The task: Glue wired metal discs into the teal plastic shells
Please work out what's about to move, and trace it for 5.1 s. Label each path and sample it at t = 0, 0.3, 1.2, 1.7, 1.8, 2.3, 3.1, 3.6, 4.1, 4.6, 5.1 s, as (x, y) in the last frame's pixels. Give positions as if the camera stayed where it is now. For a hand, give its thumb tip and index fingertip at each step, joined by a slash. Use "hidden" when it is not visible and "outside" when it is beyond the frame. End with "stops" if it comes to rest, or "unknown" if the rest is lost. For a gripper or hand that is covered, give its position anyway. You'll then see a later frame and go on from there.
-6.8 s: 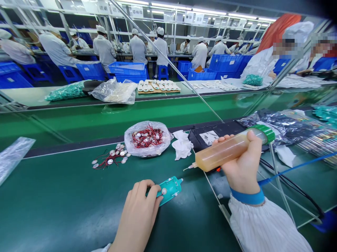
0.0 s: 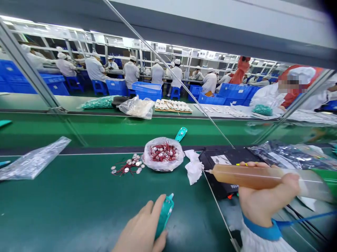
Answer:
glue syringe with green cap: (269, 179) (277, 181) (273, 182) (226, 186) (224, 186) (218, 187) (218, 187) (217, 188) (219, 188) (223, 188) (221, 189)
teal plastic shell: (164, 216) (178, 221) (180, 230) (181, 232) (181, 233) (181, 233) (181, 235) (181, 234) (181, 235) stops
left hand: (158, 235)/(164, 199) (177, 228)/(172, 201) (174, 225)/(176, 209) (176, 238)/(176, 213) (176, 238)/(177, 214) (175, 236)/(177, 213) (175, 236)/(177, 214) (175, 237)/(176, 215) (175, 236)/(176, 213) (175, 238)/(175, 214) (174, 238)/(171, 209)
right hand: (290, 173)/(268, 169) (323, 184)/(284, 173) (313, 179)/(280, 170) (231, 178)/(220, 173) (227, 179)/(217, 173) (223, 179)/(213, 174) (221, 182)/(212, 176) (220, 180)/(212, 176) (222, 182)/(212, 176) stops

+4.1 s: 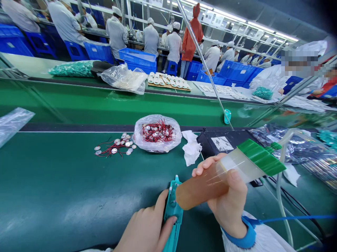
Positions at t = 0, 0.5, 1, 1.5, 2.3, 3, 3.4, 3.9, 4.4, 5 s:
glue syringe with green cap: (226, 175) (233, 176) (230, 177) (233, 177) (238, 181) (244, 188) (245, 187) (246, 190) (247, 189) (244, 184)
left hand: (168, 215)/(169, 193) (167, 216)/(168, 193) (167, 217)/(164, 189) (167, 216)/(166, 189) (167, 199)/(164, 222) (164, 202)/(157, 224) (165, 202)/(159, 227) (166, 200)/(158, 221) (166, 200)/(157, 220) (164, 201)/(158, 216)
right hand: (234, 170)/(218, 160) (237, 175)/(221, 161) (236, 173)/(220, 162) (236, 177)/(221, 163) (240, 184)/(222, 168) (239, 196)/(222, 172) (238, 194)/(222, 170) (243, 202)/(224, 173) (242, 204)/(223, 172) (232, 192)/(217, 173)

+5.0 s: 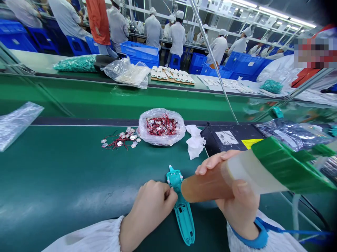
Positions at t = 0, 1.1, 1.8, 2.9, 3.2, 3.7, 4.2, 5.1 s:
glue syringe with green cap: (249, 174) (252, 172) (246, 166) (241, 164) stops
teal plastic shell: (181, 205) (178, 202) (176, 201) stops
left hand: (167, 191)/(162, 204) (166, 199)/(164, 212) (166, 194)/(164, 206) (163, 195)/(161, 204) stops
right hand: (236, 180)/(221, 163) (237, 177)/(229, 160) (238, 167)/(226, 156) (239, 160)/(225, 153) (240, 158)/(225, 152) (239, 159)/(225, 153) (240, 158)/(229, 152) (238, 153)/(227, 151)

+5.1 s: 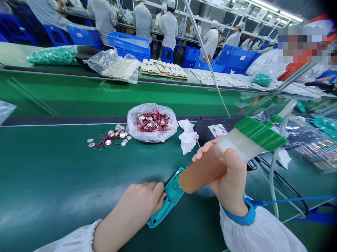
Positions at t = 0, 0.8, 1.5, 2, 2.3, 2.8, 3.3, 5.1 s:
glue syringe with green cap: (230, 155) (237, 156) (256, 153) (272, 152) (260, 149) (260, 148) (263, 146) (247, 126)
teal plastic shell: (168, 197) (168, 198) (169, 198) (170, 200) (173, 199) (175, 198) (178, 195) (178, 195)
left hand: (156, 193)/(155, 201) (156, 193)/(155, 201) (156, 192)/(157, 202) (159, 194)/(156, 203) (164, 196)/(157, 208) (168, 197)/(158, 206) (143, 179)/(140, 190) unknown
right hand: (228, 147)/(217, 145) (234, 149)/(222, 143) (273, 144)/(243, 139) (310, 145)/(267, 140) (295, 140)/(264, 138) (290, 140)/(264, 136) (288, 141)/(268, 136) (263, 115)/(253, 119)

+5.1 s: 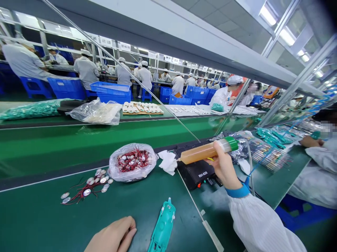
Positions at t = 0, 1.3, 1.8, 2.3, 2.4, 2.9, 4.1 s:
right hand: (212, 142)/(211, 144) (207, 144)/(208, 156) (206, 147)/(215, 162) (193, 155)/(194, 168) (198, 159)/(198, 172) (209, 158)/(208, 171) (180, 222)/(176, 224)

